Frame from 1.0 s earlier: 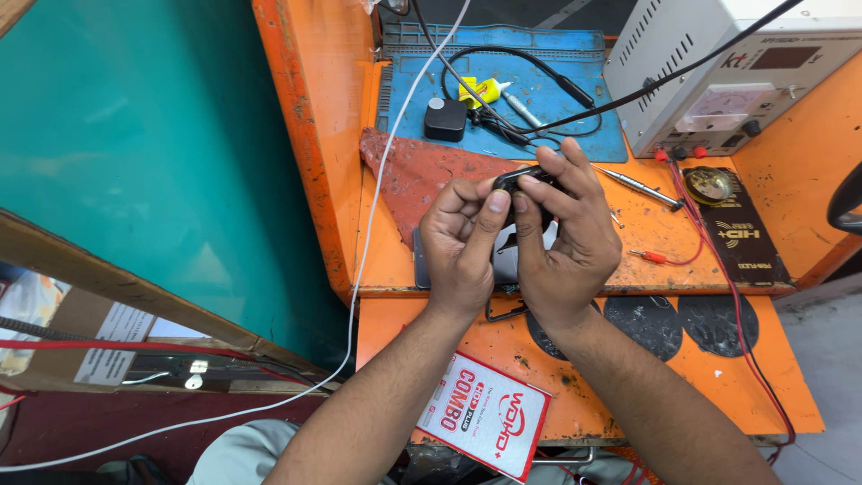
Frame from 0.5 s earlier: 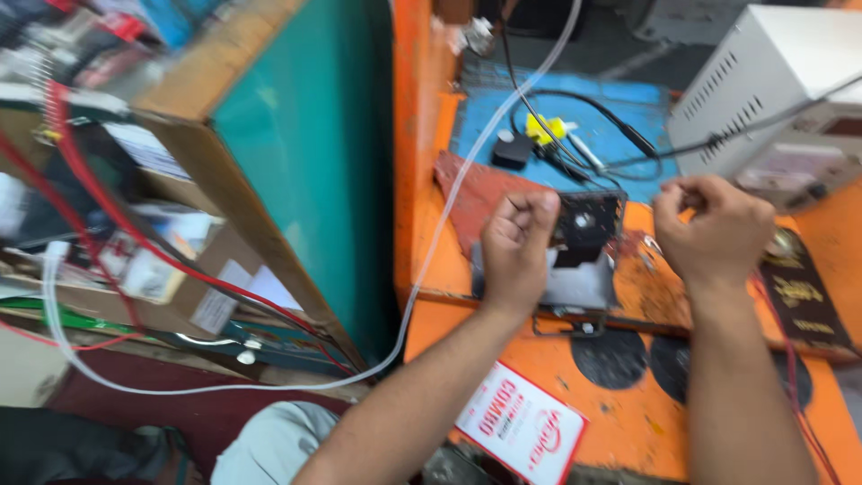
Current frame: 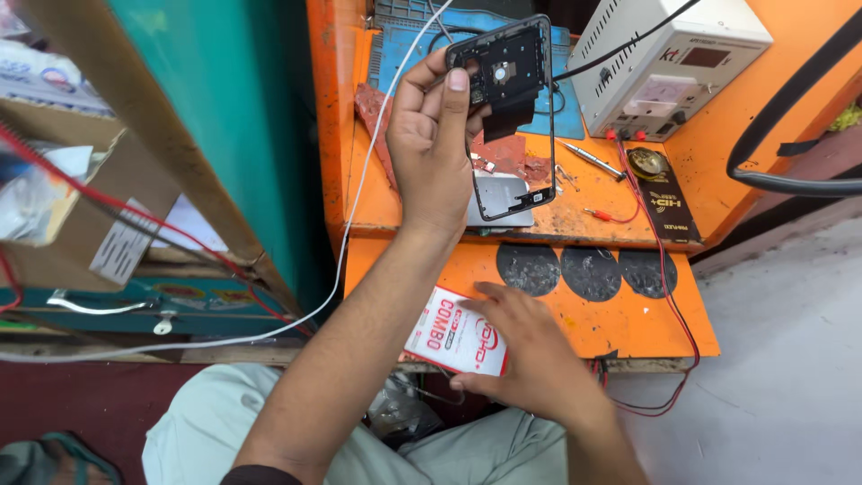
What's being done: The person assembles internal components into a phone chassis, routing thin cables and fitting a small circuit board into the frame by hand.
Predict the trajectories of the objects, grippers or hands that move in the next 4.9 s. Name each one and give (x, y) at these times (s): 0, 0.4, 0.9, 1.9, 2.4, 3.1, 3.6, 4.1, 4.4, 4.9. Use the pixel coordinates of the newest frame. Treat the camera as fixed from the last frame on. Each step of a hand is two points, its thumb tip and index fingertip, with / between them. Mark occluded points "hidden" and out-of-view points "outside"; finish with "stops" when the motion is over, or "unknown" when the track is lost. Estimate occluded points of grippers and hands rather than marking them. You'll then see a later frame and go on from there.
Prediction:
black phone chassis frame: (509, 115) (416, 260) (417, 269) (386, 259) (378, 275) (368, 292) (366, 278) (363, 289) stops
red and white COMBO box: (451, 334) (491, 301) (494, 175) stops
wooden drawer with metal handle: (525, 364) (525, 364) (525, 364) (525, 364) (510, 352) (512, 356) (513, 371) stops
dark smartphone in matte case: hidden hidden hidden (495, 361) (495, 361) (495, 361) (509, 338) (501, 376) stops
left hand: (454, 77)/(456, 57) (353, 220)/(361, 204) (353, 230)/(358, 224) (319, 244)/(319, 222) (304, 244)/(321, 233) (299, 234)/(328, 221) (300, 238)/(321, 222) (299, 248)/(323, 232) (304, 250)/(329, 237) (297, 250)/(317, 235)
right hand: (455, 383)/(467, 301) (519, 342)/(516, 310) (516, 253)/(545, 221) (636, 405)/(621, 411) (493, 378)/(497, 389) (532, 412)/(523, 423) (560, 329)/(566, 318) (517, 394)/(532, 349) (468, 392)/(480, 393) (506, 396)/(500, 377)

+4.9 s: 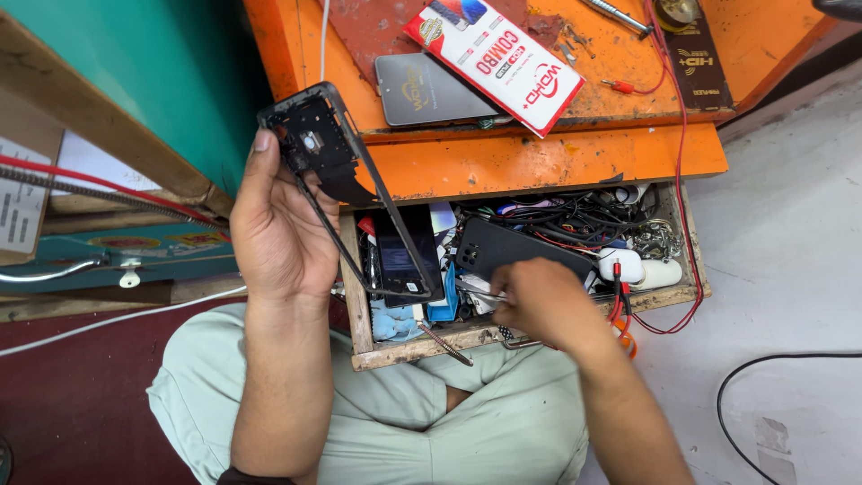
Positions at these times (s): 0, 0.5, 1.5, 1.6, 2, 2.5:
black phone chassis frame: (350, 191) (367, 196) (366, 187) (360, 188) (355, 197) (351, 197)
dark smartphone in matte case: (523, 256) (523, 256) (523, 256) (523, 256) (523, 256) (506, 271)
thin metal hand tool: hidden hidden (531, 252) (569, 254) (676, 265) (518, 313)
left hand: (260, 136)/(285, 118) (282, 139)/(306, 124) (274, 139)/(292, 122) (272, 140)/(293, 123) stops
right hand: (505, 311)/(498, 293) (462, 309)/(458, 293) (520, 259)/(525, 247) (553, 256)/(556, 247) (668, 290)/(653, 295) (508, 299)/(514, 300)

